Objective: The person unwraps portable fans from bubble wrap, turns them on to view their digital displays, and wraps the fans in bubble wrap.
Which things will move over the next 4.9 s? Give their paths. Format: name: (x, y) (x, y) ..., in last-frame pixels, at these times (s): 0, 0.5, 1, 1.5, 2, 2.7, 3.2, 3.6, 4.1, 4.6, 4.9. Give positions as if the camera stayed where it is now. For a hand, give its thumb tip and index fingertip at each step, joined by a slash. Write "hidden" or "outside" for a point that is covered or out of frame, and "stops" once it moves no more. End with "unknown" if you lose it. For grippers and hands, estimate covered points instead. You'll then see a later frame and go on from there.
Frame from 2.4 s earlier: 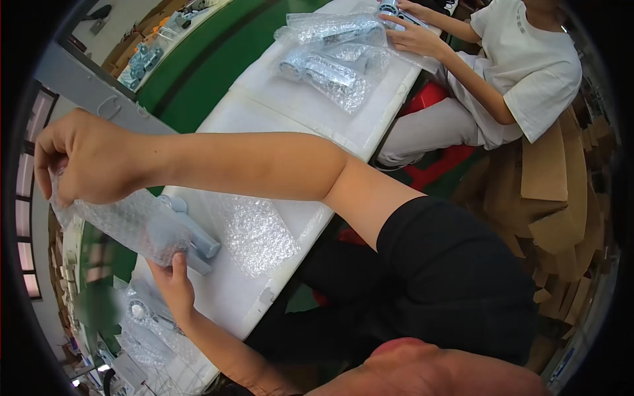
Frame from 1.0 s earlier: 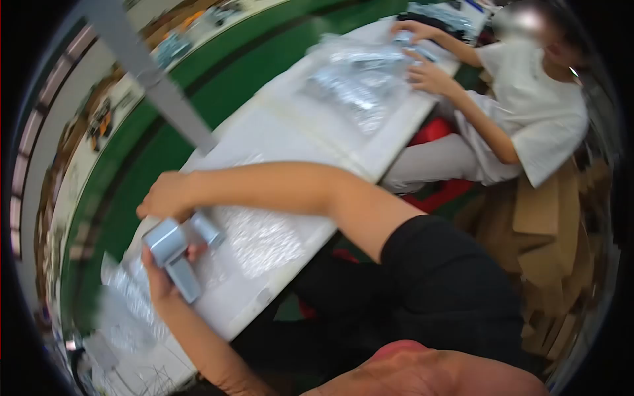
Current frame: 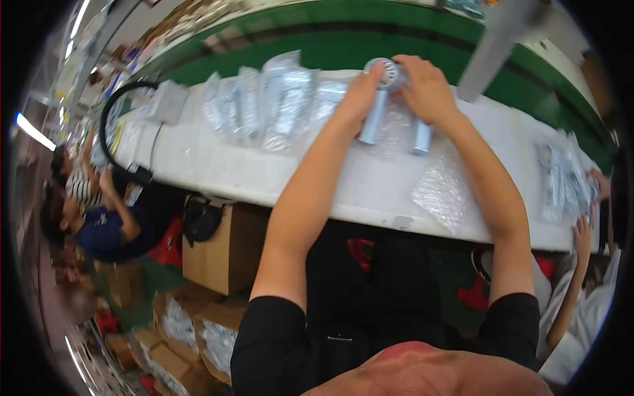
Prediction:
light blue handheld fan: (378, 97) (408, 112) (403, 98) (378, 78) (394, 75) (387, 78) (423, 95) (414, 91) (423, 92) (421, 93) (426, 95)
light blue handheld fan: (422, 134) (451, 129) (464, 124) (460, 135) (452, 131) (451, 115) (469, 107) (464, 110) stops
left hand: (379, 67)/(386, 82) (413, 118)/(399, 83) (405, 103)/(400, 90) (383, 74)/(387, 77) (394, 85)/(394, 69) (394, 91)/(393, 80) (427, 119)/(426, 89) (417, 121)/(419, 92) (424, 118)/(424, 89) (425, 118)/(420, 89) (428, 122)/(425, 89)
right hand: (409, 85)/(402, 59) (477, 137)/(465, 109) (452, 159)/(442, 152) (485, 134)/(480, 115) (454, 145)/(463, 110) (465, 141)/(467, 105) (483, 131)/(478, 96) (479, 139)/(474, 98) (476, 138)/(472, 97) stops

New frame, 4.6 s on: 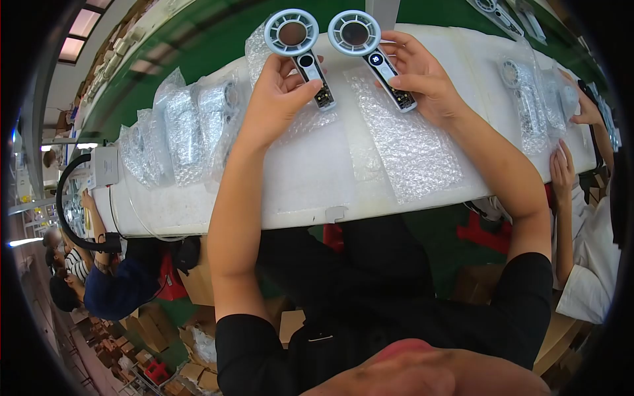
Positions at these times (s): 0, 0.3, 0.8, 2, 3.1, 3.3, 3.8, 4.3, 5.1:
light blue handheld fan: (303, 56) (309, 56) (308, 57) (306, 56) (312, 45) (306, 47) (305, 47) (307, 58) (295, 79)
light blue handheld fan: (372, 57) (371, 56) (370, 59) hidden (396, 41) (390, 42) (372, 43) (394, 49) (436, 97)
left hand: (317, 85)/(303, 51) (322, 89)/(307, 49) (321, 90)/(306, 50) (321, 88)/(305, 53) (322, 88)/(296, 51) (321, 90)/(298, 52) (318, 83)/(297, 55) (311, 84)/(294, 57) (302, 93)/(270, 57)

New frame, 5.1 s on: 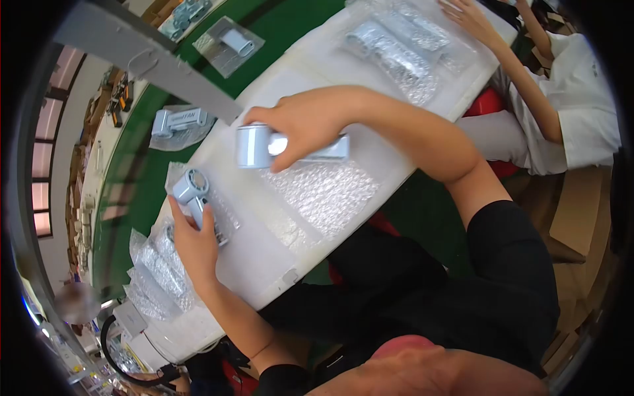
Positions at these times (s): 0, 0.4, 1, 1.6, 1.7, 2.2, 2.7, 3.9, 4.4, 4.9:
light blue handheld fan: (198, 203) (201, 207) (209, 217) (212, 223) (213, 222) (216, 205) (216, 210) hidden (223, 209) (224, 206)
light blue handheld fan: (287, 147) (309, 147) (299, 154) (300, 153) (283, 133) (253, 15) (227, 28) (190, 77) (128, 184) (128, 184)
clear bubble wrap bag: (325, 186) (325, 186) (316, 201) (309, 197) (279, 183) (248, 57) (235, 33) hidden (162, 137) (162, 137)
left hand: (208, 212)/(174, 198) (200, 202)/(173, 186) (183, 182)/(176, 177) (194, 190)/(187, 183) (191, 185)/(187, 181) (178, 182)/(186, 174) (184, 181)/(185, 172) unknown
right hand: (292, 165)/(263, 127) (287, 162)/(251, 141) (282, 168)/(251, 144) (278, 159)/(262, 127) (262, 131)/(255, 99) outside (239, 3)/outside (197, 90)/(191, 75) outside (256, 383)/(242, 375)

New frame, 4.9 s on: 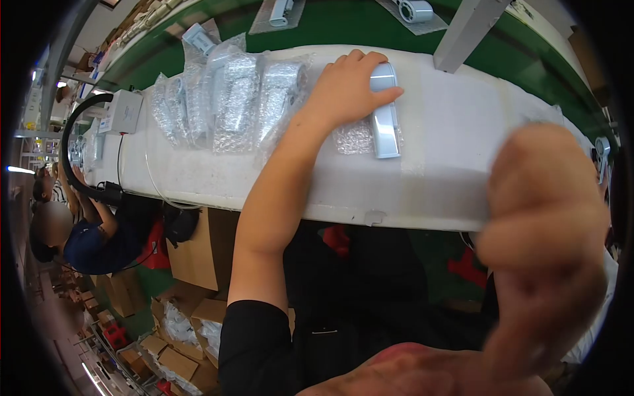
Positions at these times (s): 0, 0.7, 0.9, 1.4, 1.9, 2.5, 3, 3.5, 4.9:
light blue handheld fan: (383, 111) (419, 115) (418, 112) (402, 110) (397, 111) (360, 40) (358, 41) (335, 36) (394, 3)
clear bubble wrap bag: (357, 136) (357, 136) (357, 136) (357, 136) (357, 136) (374, 64) (363, 54) (361, 45) (382, 7)
left hand: (393, 92)/(379, 64) (397, 93)/(386, 66) (397, 90)/(386, 62) (393, 90)/(382, 62) (392, 91)/(380, 62) (359, 33)/(319, 17) (372, 51)/(339, 13) (348, 37)/(320, 7) (349, 65)/(375, 44)
right hand: (519, 307)/(489, 299) (391, 332)/(374, 314) (370, 329)/(358, 309) (434, 328)/(433, 305) (430, 332)/(439, 304) (385, 46)/(368, 9) (370, 66)/(354, 16) (377, 64)/(367, 41) (402, 16)/outside

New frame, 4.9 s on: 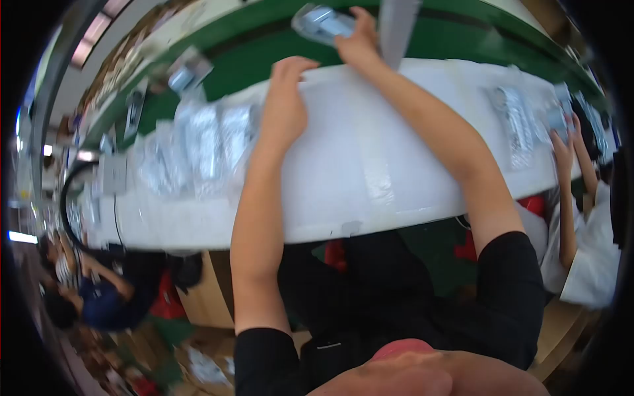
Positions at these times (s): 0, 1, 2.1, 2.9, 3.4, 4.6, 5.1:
light blue handheld fan: (325, 22) (407, 54) stops
clear bubble wrap bag: (317, 28) (423, 50) stops
light blue handheld fan: (239, 134) (331, 89) (290, 99) (362, 85) (349, 94) (321, 88) (327, 106)
clear bubble wrap bag: (238, 142) (339, 99) (295, 107) (373, 81) (359, 93) (339, 86) (339, 102)
left hand: (297, 94)/(314, 67) (355, 89)/(337, 57) (261, 78)/(285, 68) (335, 84)/(335, 69) (342, 94)/(342, 78) (324, 74)/(318, 63) (323, 77)/(327, 80)
right hand: (340, 30)/(350, 9) (383, 108)/(370, 80) (364, 120)/(357, 124) (406, 70)/(406, 55) (389, 115)/(379, 85) (386, 92)/(375, 69) (377, 105)/(365, 88)

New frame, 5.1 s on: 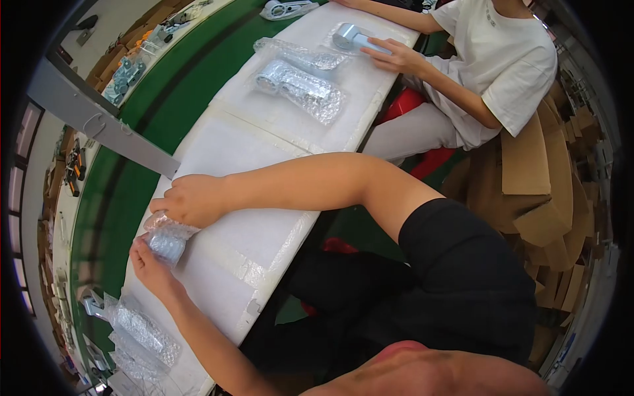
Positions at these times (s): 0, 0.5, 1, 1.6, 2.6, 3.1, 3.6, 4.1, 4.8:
light blue handheld fan: (168, 241) (148, 230) (151, 213) (171, 221) (165, 203) (179, 246) (169, 239) (170, 239) (164, 261)
clear bubble wrap bag: (168, 235) (143, 236) (144, 220) (157, 241) (184, 252) stops
light blue handheld fan: (144, 332) (144, 332) (144, 332) (144, 332) (144, 332) (144, 332) (142, 338) (116, 310) (136, 258)
clear bubble wrap bag: (146, 334) (146, 334) (146, 334) (146, 334) (146, 334) (146, 334) (137, 337) (112, 308) (129, 260)
left hand: (137, 242)/(144, 234) (114, 265)/(119, 257) (137, 242)/(144, 238) (125, 256)/(114, 247) (167, 244)/(158, 227) (148, 253)/(136, 247) (131, 298)/(116, 294) (116, 292)/(98, 293) (110, 281)/(112, 270)
right hand: (182, 216)/(165, 216) (178, 210)/(149, 207) (183, 198)/(153, 192) (189, 214)/(159, 221) (181, 210)/(143, 192) (200, 236)/(169, 230) (198, 230)/(164, 225) (198, 228)/(165, 224) (180, 237)/(151, 232)

